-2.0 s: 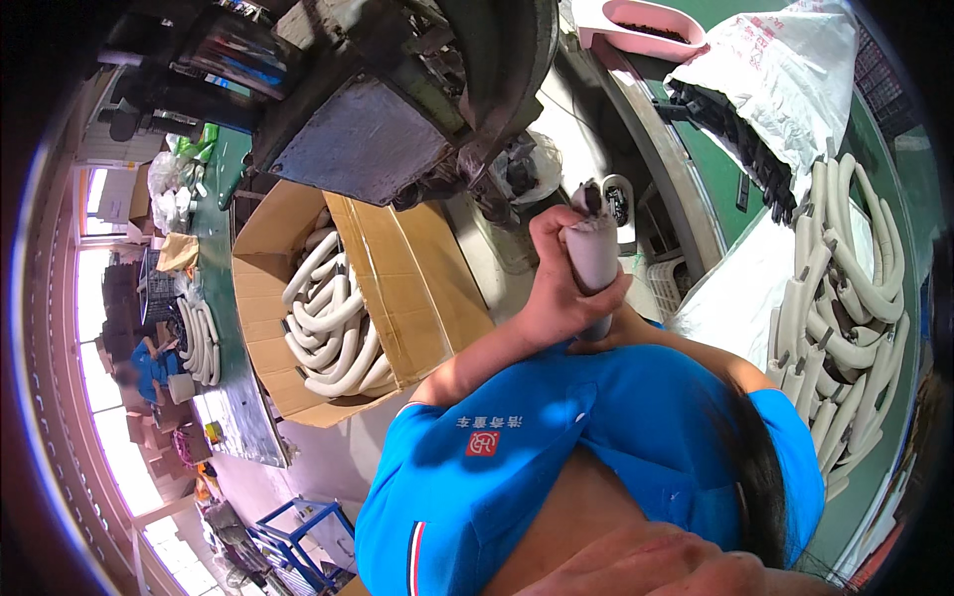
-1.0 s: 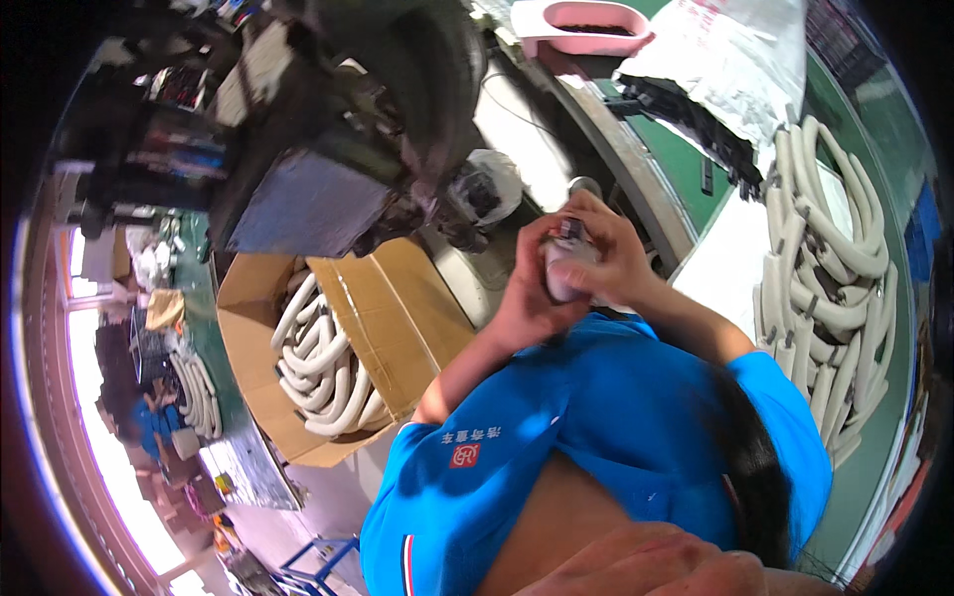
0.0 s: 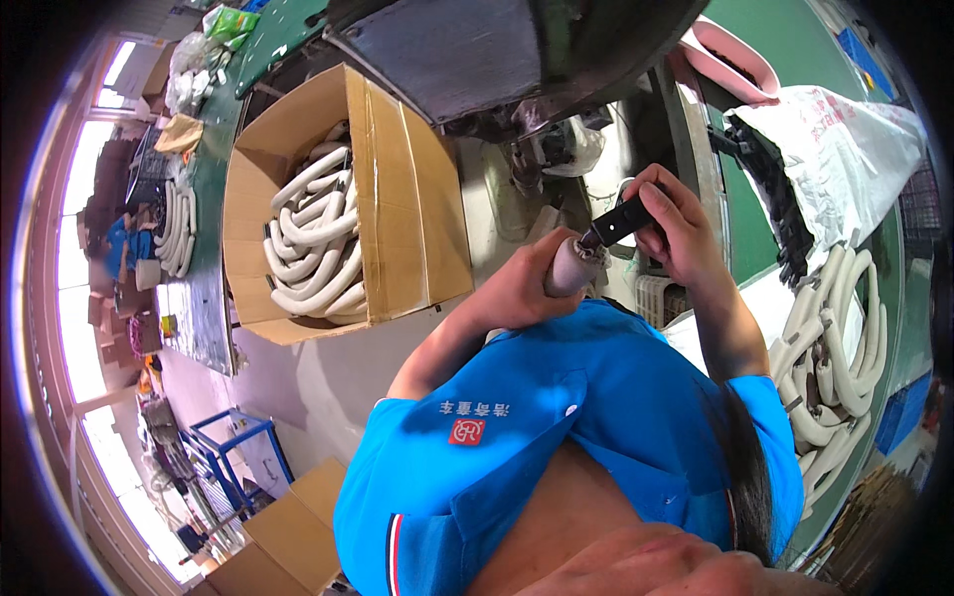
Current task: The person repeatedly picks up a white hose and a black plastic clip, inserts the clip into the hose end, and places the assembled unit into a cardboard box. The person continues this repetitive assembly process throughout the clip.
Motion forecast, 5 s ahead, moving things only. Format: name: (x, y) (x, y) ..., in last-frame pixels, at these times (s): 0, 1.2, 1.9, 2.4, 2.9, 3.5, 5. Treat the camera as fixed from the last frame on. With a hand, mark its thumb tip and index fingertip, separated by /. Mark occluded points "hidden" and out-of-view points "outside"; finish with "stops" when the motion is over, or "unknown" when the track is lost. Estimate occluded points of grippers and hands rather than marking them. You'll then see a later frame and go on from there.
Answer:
white curved foam hose: (568, 271) (478, 191) (485, 171) (484, 176) (339, 234) (286, 231) (292, 227)
black plastic clip: (622, 221) (533, 155) (536, 152) (534, 155) (377, 173) (296, 170) hidden
left hand: (581, 296)/(583, 248) (457, 212)/(455, 186) (464, 194)/(461, 167) (463, 199)/(462, 169) (342, 253)/(328, 227) (304, 243)/(269, 217) (456, 322)/(450, 301)
right hand: (647, 184)/(630, 201) (548, 140)/(549, 145) (562, 126)/(553, 132) (559, 127)/(548, 132) (593, 139)/(580, 147) (613, 170)/(612, 174) (551, 140)/(551, 125)

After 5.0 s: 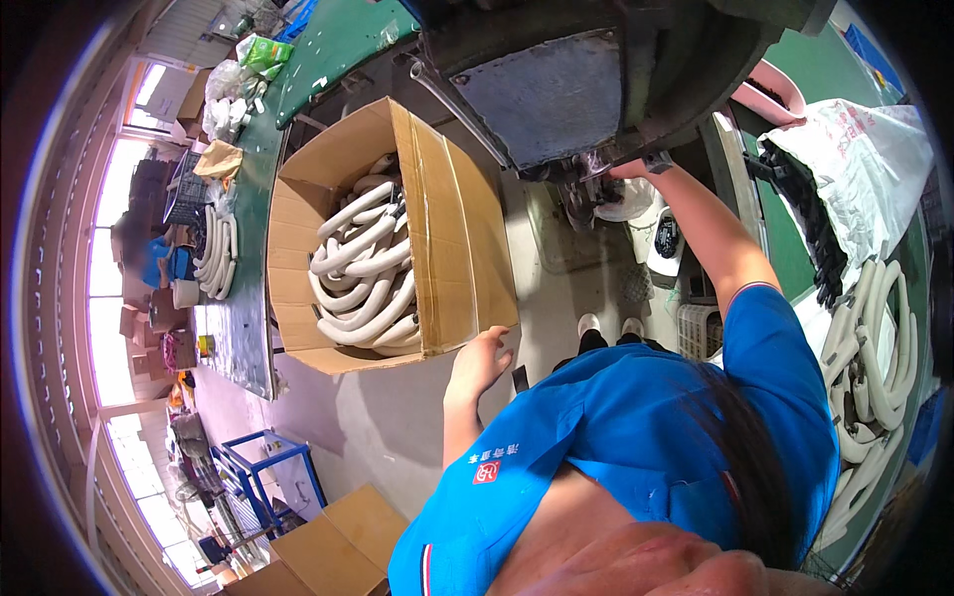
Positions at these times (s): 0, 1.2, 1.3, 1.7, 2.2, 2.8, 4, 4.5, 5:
white curved foam hose: hidden hidden hidden hidden hidden hidden (859, 498) (833, 528) hidden
left hand: (510, 354)/(504, 333) (514, 356)/(507, 336) (514, 357)/(508, 337) (512, 363)/(507, 342) (519, 356)/(515, 335) (527, 357)/(524, 334) (590, 308)/(599, 287) (613, 301)/(623, 285) (645, 321)/(666, 303)
right hand: (600, 172)/(599, 157) (608, 151)/(609, 148) (609, 146)/(611, 145) (618, 131)/(619, 131) (602, 171)/(606, 175) (599, 164)/(600, 163) (823, 404)/(833, 404) (830, 503)/(841, 513) unknown

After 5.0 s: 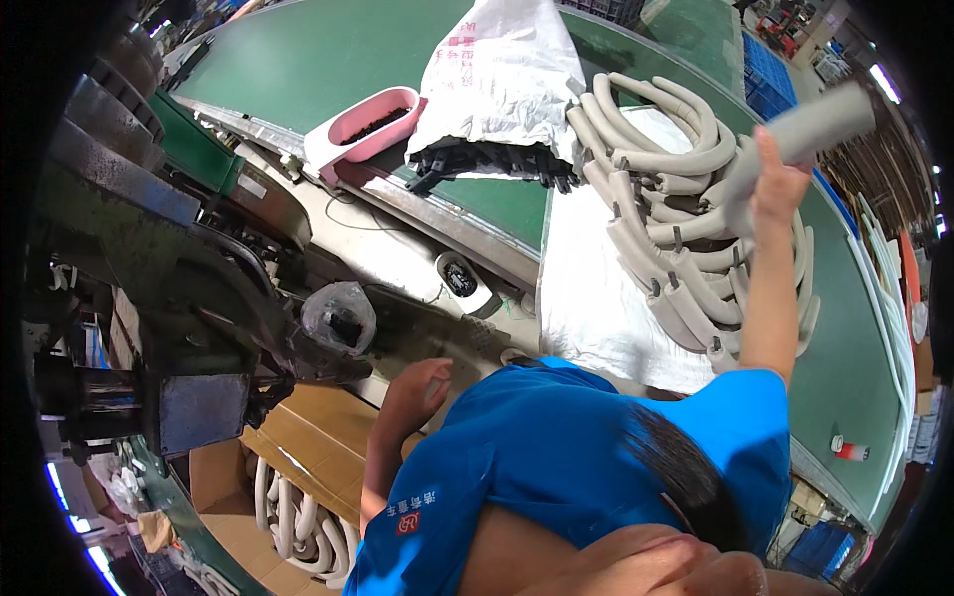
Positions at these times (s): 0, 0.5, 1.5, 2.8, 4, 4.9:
white curved foam hose: (775, 152) (425, 346) (382, 433) (317, 404) (337, 385) (343, 463)
black plastic clip: hidden hidden (425, 326) (328, 346) (353, 328) (375, 388)
left hand: (449, 386)/(446, 360) (460, 412)/(410, 357) (425, 429)/(393, 417) (331, 417)/(313, 408) (341, 410)/(328, 399) (378, 458)/(358, 447)
right hand: (758, 138)/(775, 127) (468, 340)/(442, 293) (426, 312)/(415, 325) (329, 328)/(318, 314) (352, 305)/(361, 302) (325, 344)/(338, 354)

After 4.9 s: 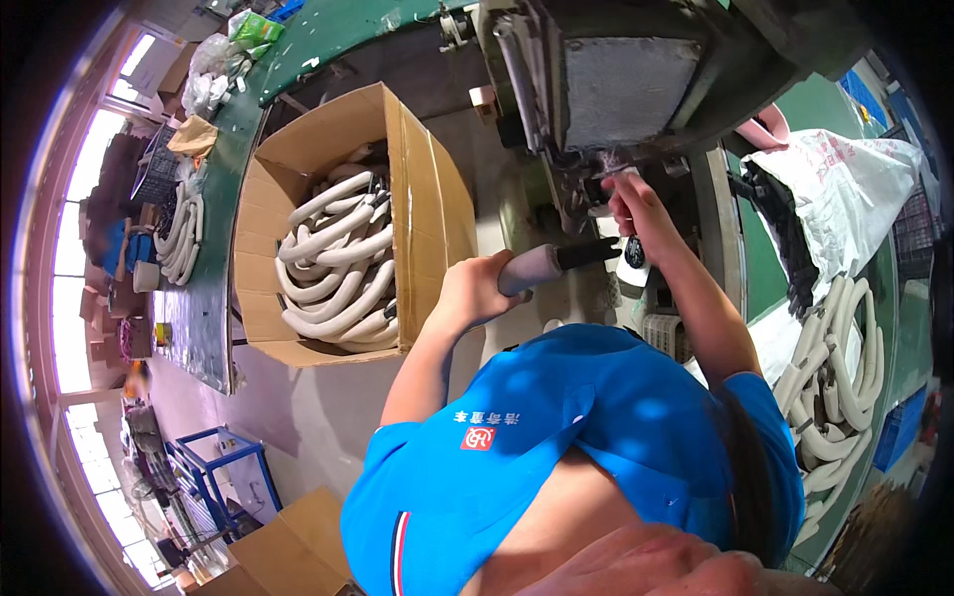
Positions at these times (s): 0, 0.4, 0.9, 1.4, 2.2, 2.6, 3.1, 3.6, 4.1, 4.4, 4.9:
white curved foam hose: (522, 273) (540, 315) (561, 326) (680, 295) (707, 322) (707, 314) (632, 299) (649, 296) (647, 319) (657, 338) (649, 335)
black plastic clip: (589, 253) (641, 321) (434, 223) hidden hidden hidden hidden hidden hidden hidden hidden
black plastic clip: hidden hidden (763, 193) (763, 193) (763, 193) (763, 193) (730, 184) (707, 232) (694, 287) (704, 299) (695, 309)
left hand: (517, 296)/(511, 270) (575, 333)/(584, 306) (495, 276)/(483, 257) (672, 294)/(664, 202) (696, 357)/(723, 250) (693, 344)/(718, 272) (644, 333)/(643, 277) (666, 329)/(671, 276) (667, 352)/(663, 312) (670, 374)/(675, 339) (650, 357)/(657, 318)
right hand: (608, 183)/(598, 199) (638, 282)/(637, 299) (698, 279)/(700, 273) (632, 354)/(634, 329) (696, 343)/(735, 295) (703, 320)/(722, 304) (732, 190)/(734, 181) (725, 217)/(722, 206) (695, 275)/(678, 280) (684, 279)/(695, 276) (675, 281)/(676, 280)

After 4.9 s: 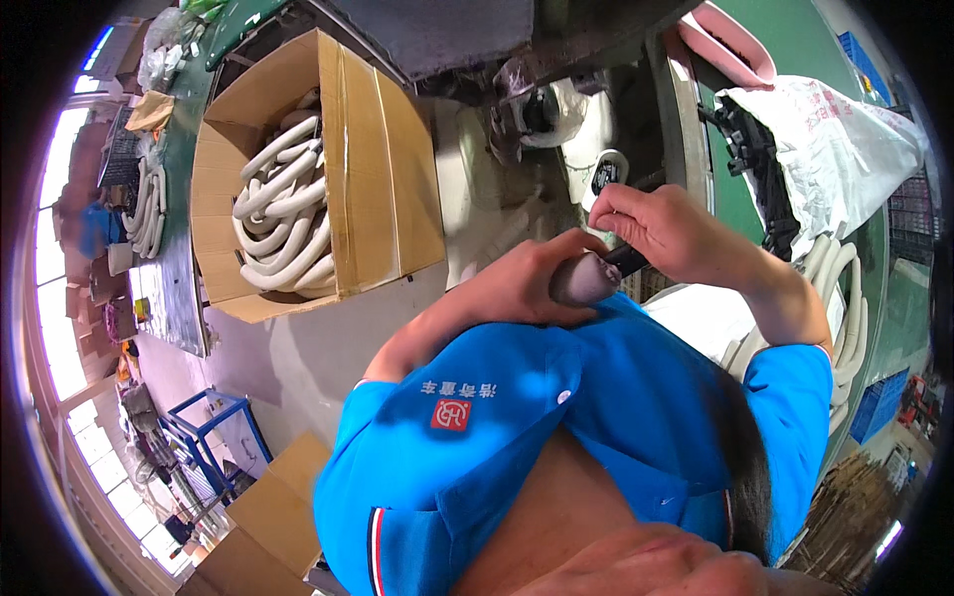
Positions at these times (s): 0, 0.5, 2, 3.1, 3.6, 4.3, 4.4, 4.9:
white curved foam hose: (581, 282) (459, 169) (461, 143) (459, 155) (432, 279) (271, 322) (239, 341) (262, 215)
black plastic clip: hidden hidden hidden hidden (485, 221) (294, 154) (209, 163) hidden
black plastic clip: (629, 259) (530, 124) (527, 120) (529, 129) (542, 299) (261, 279) (250, 312) hidden
left hand: (582, 307)/(593, 263) (447, 193)/(442, 164) (447, 164)/(442, 139) (435, 177)/(436, 150) (463, 309)/(459, 280) (296, 314)/(259, 309) (266, 326)/(231, 335) (380, 221)/(373, 193)
right hand: (606, 224)/(609, 222) (540, 102)/(537, 98) (538, 94)/(546, 88) (540, 111)/(555, 133) (539, 275)/(561, 303) (588, 188)/(576, 204) (576, 192)/(567, 210) (608, 224)/(609, 230)

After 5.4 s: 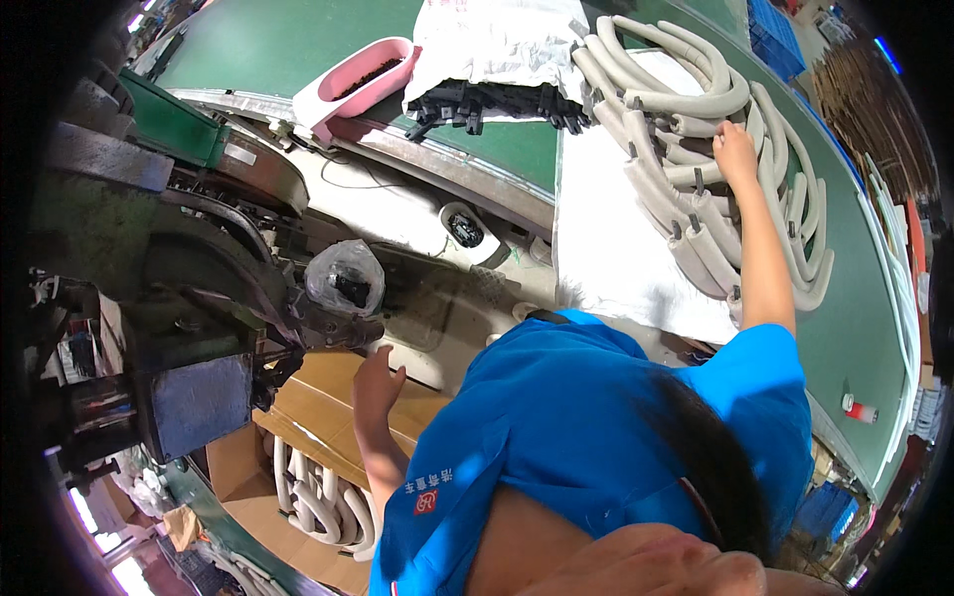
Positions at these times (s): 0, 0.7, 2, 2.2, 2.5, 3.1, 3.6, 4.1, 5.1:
white curved foam hose: (723, 167) (528, 208) (409, 398) (411, 408) (401, 403) (337, 372) (359, 389) (371, 404) (336, 366)
black plastic clip: hidden hidden (392, 304) (390, 340) (388, 354) (344, 317) (356, 333) (365, 353) (335, 314)
left hand: (402, 370)/(390, 347) (518, 291)/(482, 241) (438, 403)/(408, 379) (440, 413)/(414, 390) (420, 416)/(397, 389) (354, 384)/(331, 362) (380, 396)/(362, 376) (392, 413)/(375, 394) (354, 381)/(332, 361)
right hand: (714, 137)/(716, 126) (564, 268)/(540, 217) (394, 293)/(382, 298) (389, 324)/(380, 328) (375, 346)/(375, 350) (338, 284)/(339, 287) (346, 281)/(341, 274) (344, 283)/(348, 280) (328, 292)/(320, 286)

